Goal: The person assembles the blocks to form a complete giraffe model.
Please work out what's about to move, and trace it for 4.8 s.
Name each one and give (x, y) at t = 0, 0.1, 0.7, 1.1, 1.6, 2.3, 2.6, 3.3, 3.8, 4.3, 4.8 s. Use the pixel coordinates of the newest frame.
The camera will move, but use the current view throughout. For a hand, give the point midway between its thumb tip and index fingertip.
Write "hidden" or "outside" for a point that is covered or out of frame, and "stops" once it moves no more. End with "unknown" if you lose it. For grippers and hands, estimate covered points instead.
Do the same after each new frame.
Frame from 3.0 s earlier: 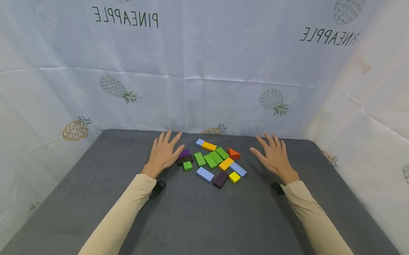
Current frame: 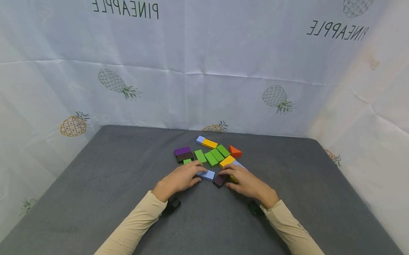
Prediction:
light blue rectangular block: (206, 174) (206, 175) (206, 176) (206, 177) (207, 180) (207, 181) (207, 182) (205, 184) (205, 185) stops
dark brown rectangular block: (220, 179) (220, 181) (218, 187) (215, 189) (212, 190) (208, 191) (207, 191) (205, 194) (205, 195) stops
left hand: (204, 179) (204, 179) (204, 180) (204, 181) (203, 184) (207, 190) (206, 191) (204, 195) (203, 196) stops
right hand: (223, 183) (223, 183) (221, 190) (219, 191) (217, 193) (213, 195) (217, 191) (234, 173) (238, 171) stops

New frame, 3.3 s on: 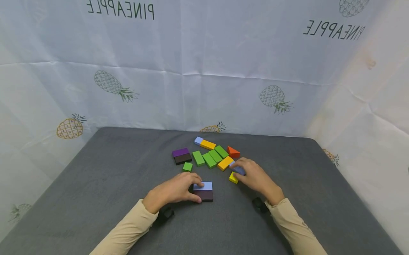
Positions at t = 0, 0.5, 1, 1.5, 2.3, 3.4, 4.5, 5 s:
light blue rectangular block: (203, 186) (203, 186) (202, 187) (201, 189) (199, 190) (199, 191) stops
dark brown rectangular block: (203, 196) (203, 196) (202, 197) (201, 199) (199, 200) (199, 201) (198, 206) (198, 204)
light blue rectangular block: (238, 169) (238, 168) (238, 168) (238, 167) (242, 169) (220, 199) (217, 207) (217, 205)
left hand: (202, 196) (201, 197) (200, 197) (199, 199) (197, 201) (198, 201) (197, 207) (197, 205)
right hand: (232, 174) (236, 171) (239, 172) (238, 171) (241, 172) (221, 202) (217, 212) (216, 209)

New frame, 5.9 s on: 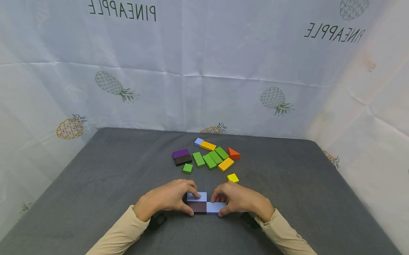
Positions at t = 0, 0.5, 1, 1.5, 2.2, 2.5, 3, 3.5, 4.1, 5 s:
orange-yellow rectangular block: (226, 165) (226, 165) (226, 165) (225, 166) (224, 168) (224, 168) (222, 170) (220, 180) (219, 188) (217, 195)
right hand: (215, 212) (213, 202) (219, 183) (223, 172) (223, 172) (223, 171) (220, 173) (218, 183) (216, 191) (214, 198)

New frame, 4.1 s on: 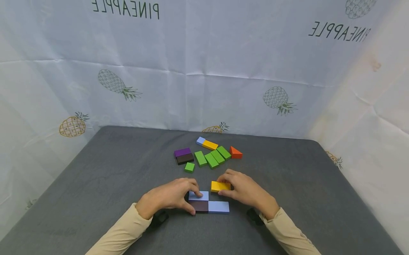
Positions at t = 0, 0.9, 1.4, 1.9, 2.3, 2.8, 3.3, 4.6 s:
orange-yellow rectangular block: (221, 187) (219, 194) stops
right hand: (218, 190) (216, 197) (215, 203) (215, 203) (215, 203) (215, 203) (212, 183) (212, 165)

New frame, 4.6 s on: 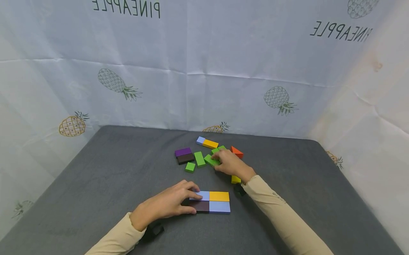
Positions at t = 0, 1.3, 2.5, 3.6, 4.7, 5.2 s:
green rectangular block: (212, 161) (215, 170) (217, 188) (216, 218) (213, 232) (203, 229)
right hand: (212, 165) (211, 174) (211, 191) (209, 223) (213, 236) (203, 236)

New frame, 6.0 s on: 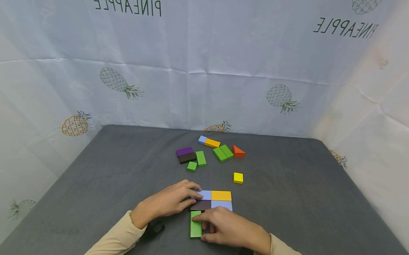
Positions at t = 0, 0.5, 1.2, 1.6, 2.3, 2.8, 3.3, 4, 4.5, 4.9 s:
left hand: (198, 204) (196, 205) (197, 216) stops
right hand: (196, 235) (194, 234) (211, 217) (213, 198) (207, 176) (204, 168) (200, 165) (199, 166) (203, 167) (202, 165)

